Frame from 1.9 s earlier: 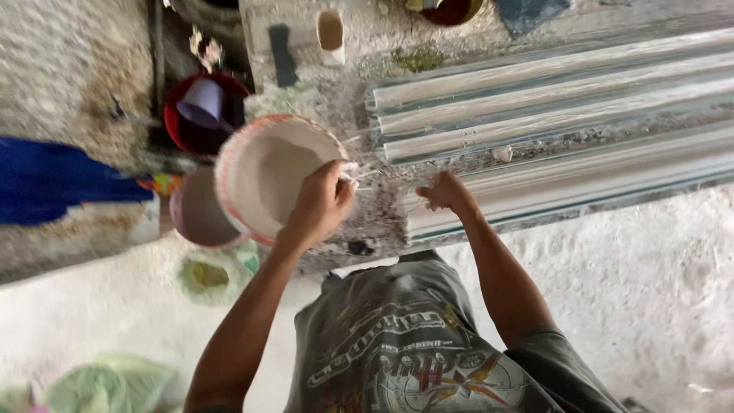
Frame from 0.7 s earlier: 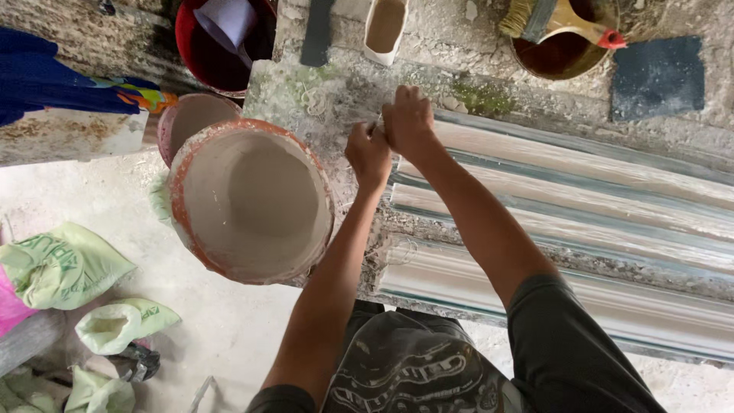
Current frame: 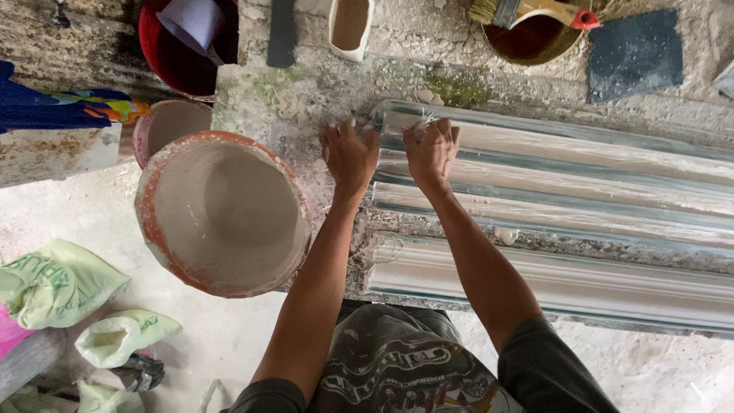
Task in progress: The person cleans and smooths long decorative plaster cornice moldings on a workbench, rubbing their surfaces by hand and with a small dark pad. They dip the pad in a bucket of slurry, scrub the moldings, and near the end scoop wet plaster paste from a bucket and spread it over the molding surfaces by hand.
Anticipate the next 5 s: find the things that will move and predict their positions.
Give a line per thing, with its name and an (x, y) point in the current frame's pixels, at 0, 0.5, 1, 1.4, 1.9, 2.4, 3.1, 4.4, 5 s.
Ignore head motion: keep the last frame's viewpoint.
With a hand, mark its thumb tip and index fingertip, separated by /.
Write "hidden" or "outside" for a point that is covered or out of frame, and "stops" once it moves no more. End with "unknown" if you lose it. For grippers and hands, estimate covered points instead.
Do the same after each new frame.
white string loop: (396, 128) (377, 116) (375, 113) stops
white string loop: hidden hidden hidden hidden (380, 230) (393, 220) (351, 158) (370, 150) (370, 145)
left hand: (369, 127)/(350, 118) (384, 125)/(354, 108) (384, 121)/(354, 102) (372, 136)/(342, 105) (380, 240)/(376, 223) (382, 227)/(388, 218) (340, 152)/(331, 147) (383, 147)/(351, 137) (381, 147)/(351, 133)
right hand: (403, 125)/(420, 128) (455, 132)/(467, 126) (432, 160)/(446, 136) (439, 178)/(442, 165) (389, 229)/(394, 230) (402, 213)/(406, 211) (354, 157)/(359, 139) (498, 162)/(496, 163) (426, 172)/(438, 151)

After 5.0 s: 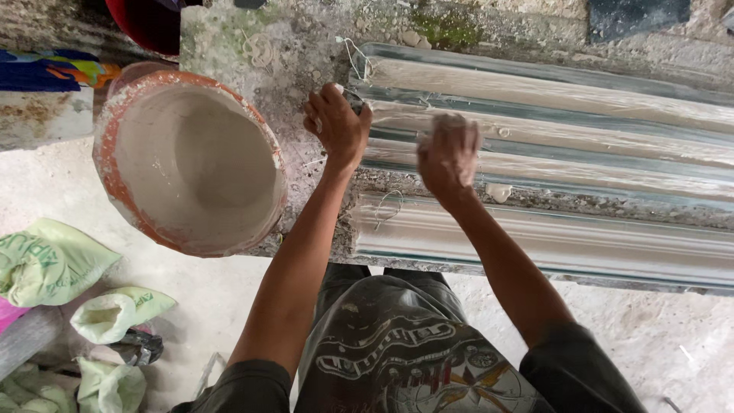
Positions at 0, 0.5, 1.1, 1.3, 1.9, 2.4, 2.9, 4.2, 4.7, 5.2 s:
white string loop: (388, 208) (388, 208) (388, 208) (388, 208) (388, 208) (388, 208) (370, 178) (349, 151) (352, 142) (353, 137)
left hand: (370, 102)/(337, 85) (369, 104)/(336, 86) (367, 106)/(336, 88) (366, 107)/(335, 88) (368, 104)/(336, 87) (359, 143)/(334, 120) (365, 182)/(363, 168) (337, 141)/(330, 127) (363, 139)/(335, 127) (364, 136)/(338, 124)
right hand: (418, 127)/(430, 103) (402, 66)/(410, 69) (533, 130)/(538, 129) (555, 131)/(564, 119) (386, 159)/(403, 123) (456, 176)/(456, 177) (383, 175)/(382, 171) (378, 134)/(391, 134) (414, 140)/(423, 143) (396, 183)/(408, 151)

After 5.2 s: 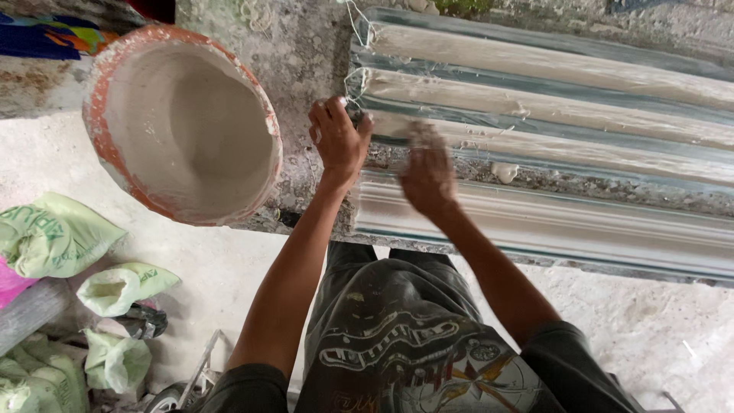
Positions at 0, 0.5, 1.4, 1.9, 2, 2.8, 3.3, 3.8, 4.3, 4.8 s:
large dark plaster-stained scraper plate: hidden hidden outside outside outside outside outside (497, 185) (219, 330) (138, 280)
small black scraper: (289, 218) (289, 218) (289, 218) (289, 218) (289, 218) (289, 218) (289, 218) (289, 218) (267, 200) (282, 204)
left hand: (367, 110)/(340, 95) (354, 118)/(326, 96) (383, 154)/(377, 125) (379, 164)/(373, 140) (386, 165)/(377, 143) (494, 186)/(471, 154) (504, 191)/(485, 162) (455, 206)/(437, 179) (252, 278)/(244, 269) (223, 217)/(215, 196)
right hand: (400, 161)/(413, 128) (503, 165)/(505, 151) (517, 152)/(539, 132) (503, 161)/(506, 151) (538, 137)/(536, 134) outside outside (471, 110)/(463, 97) (234, 187)/(248, 157) (254, 222)/(243, 182)

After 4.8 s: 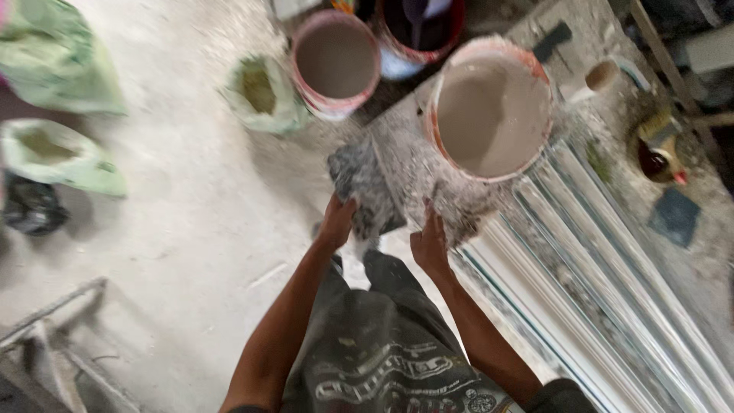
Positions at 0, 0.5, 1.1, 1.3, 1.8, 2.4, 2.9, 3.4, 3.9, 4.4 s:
large dark plaster-stained scraper plate: (365, 187) (388, 169) (384, 166) (393, 197) (394, 201) (394, 201) (396, 205) (395, 191) (407, 196) (418, 218)
small black scraper: (430, 212) (425, 226) (411, 164) (425, 223) (416, 185) (423, 213) (412, 220) (427, 224) (416, 217) (432, 206)
left hand: (360, 189)/(356, 171) (378, 180)/(369, 174) (380, 184)/(374, 182) (389, 206)/(381, 204) (390, 211)/(383, 199) (391, 203)/(379, 203) (385, 207)/(369, 205) (371, 192)/(373, 194) (361, 184)/(361, 186) (380, 215)/(376, 215)
right hand: (407, 210)/(429, 180) (423, 234)/(427, 212) (416, 188)/(419, 175) (423, 217)/(430, 206) (411, 196)/(417, 181) (409, 202)/(417, 170) (406, 221)/(410, 199) (423, 239)/(428, 220) (420, 235)/(423, 218) (428, 222)/(433, 201)

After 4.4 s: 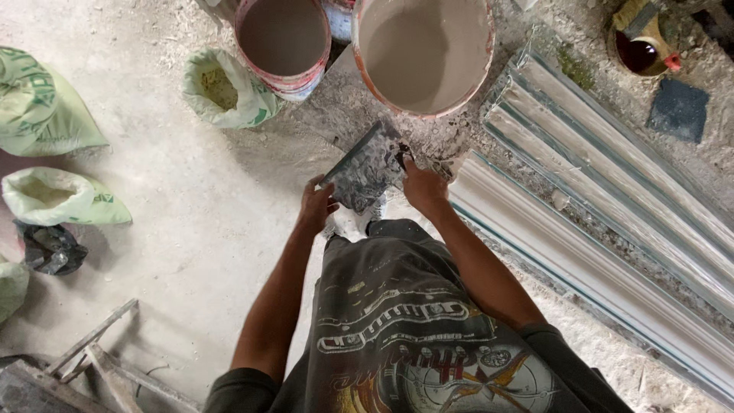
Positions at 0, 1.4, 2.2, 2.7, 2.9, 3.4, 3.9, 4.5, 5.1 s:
large dark plaster-stained scraper plate: (365, 168) (400, 174) (395, 180) (397, 178) (397, 179) (391, 171) stops
small black scraper: (403, 157) (396, 212) (405, 143) (415, 148) (414, 183) (406, 168) (399, 140) (415, 145) (414, 146)
left hand: (349, 178)/(347, 180) (395, 205)/(399, 207) (396, 204)/(398, 209) (393, 205)/(396, 210) (393, 206)/(394, 212) (390, 199)/(394, 203) (390, 201)/(393, 204) stops
right hand: (398, 174)/(401, 151) (384, 218)/(388, 194) (393, 155)/(401, 138) (403, 154)/(409, 137) (405, 187)/(410, 171) (396, 177)/(402, 150) (388, 143)/(391, 127) (405, 147)/(410, 123) (402, 151)/(408, 138)

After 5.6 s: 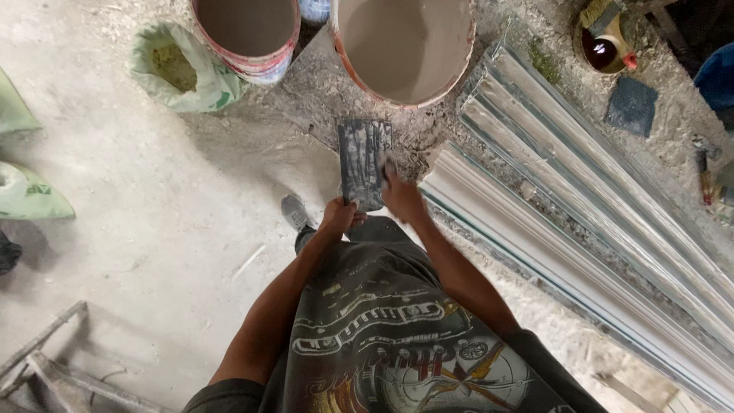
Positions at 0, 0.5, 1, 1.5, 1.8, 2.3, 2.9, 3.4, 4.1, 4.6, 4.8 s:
large dark plaster-stained scraper plate: (365, 164) (367, 162) (366, 161) (366, 160) (359, 167) (270, 193) (261, 135) (289, 152) (273, 165) (338, 147) (337, 145)
small black scraper: (388, 170) (380, 200) (381, 194) (369, 171) (349, 126) (288, 79) (336, 103) (336, 103) (346, 109) (374, 178) (374, 173)
left hand: (363, 191)/(366, 195) (363, 191)/(367, 194) (362, 192)/(362, 195) (361, 190)/(363, 194) (357, 188)/(359, 196) (270, 228)/(277, 232) (233, 192)/(220, 173) (262, 204)/(210, 162) (276, 191)/(277, 174) (342, 172)/(343, 168) (341, 169)/(342, 167)
right hand: (376, 182)/(383, 159) (370, 201)/(376, 175) (366, 191)/(370, 164) (357, 181)/(357, 147) (334, 142)/(341, 122) (276, 67)/(278, 86) (320, 116)/(325, 124) (327, 139)/(330, 118) (344, 126)/(354, 98) (356, 184)/(362, 158) (359, 178)/(362, 155)

